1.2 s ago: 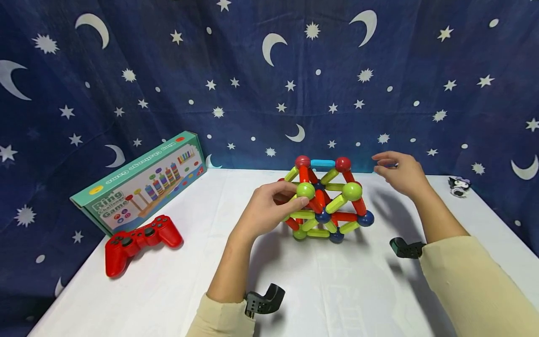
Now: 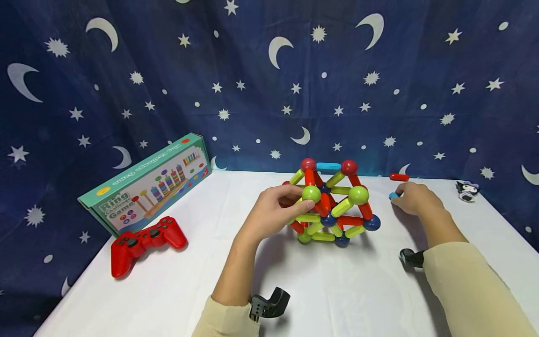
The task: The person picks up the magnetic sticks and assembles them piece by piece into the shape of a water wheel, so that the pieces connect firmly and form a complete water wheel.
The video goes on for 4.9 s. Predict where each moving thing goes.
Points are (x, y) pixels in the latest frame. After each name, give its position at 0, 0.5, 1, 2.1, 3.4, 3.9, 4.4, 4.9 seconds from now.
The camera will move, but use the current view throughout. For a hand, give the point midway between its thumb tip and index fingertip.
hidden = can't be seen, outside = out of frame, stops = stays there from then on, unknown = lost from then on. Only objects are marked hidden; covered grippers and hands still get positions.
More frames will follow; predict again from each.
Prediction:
light blue magnetic stick: (394, 196) (384, 196) (374, 177) (354, 182) stops
right hand: (401, 200) (381, 191) (375, 170) (349, 175) (402, 186) (405, 182) (403, 185) (401, 189)

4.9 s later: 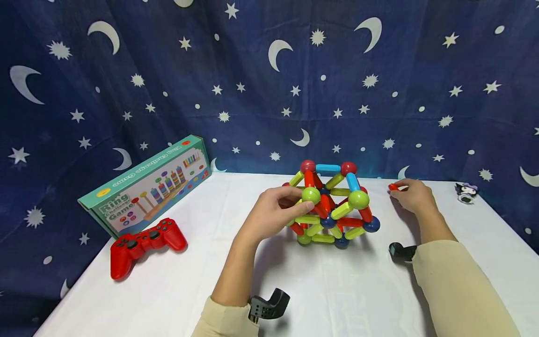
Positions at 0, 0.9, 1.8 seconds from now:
red magnetic stick: (396, 186) (365, 160) hidden
right hand: (400, 190) (363, 163) unknown

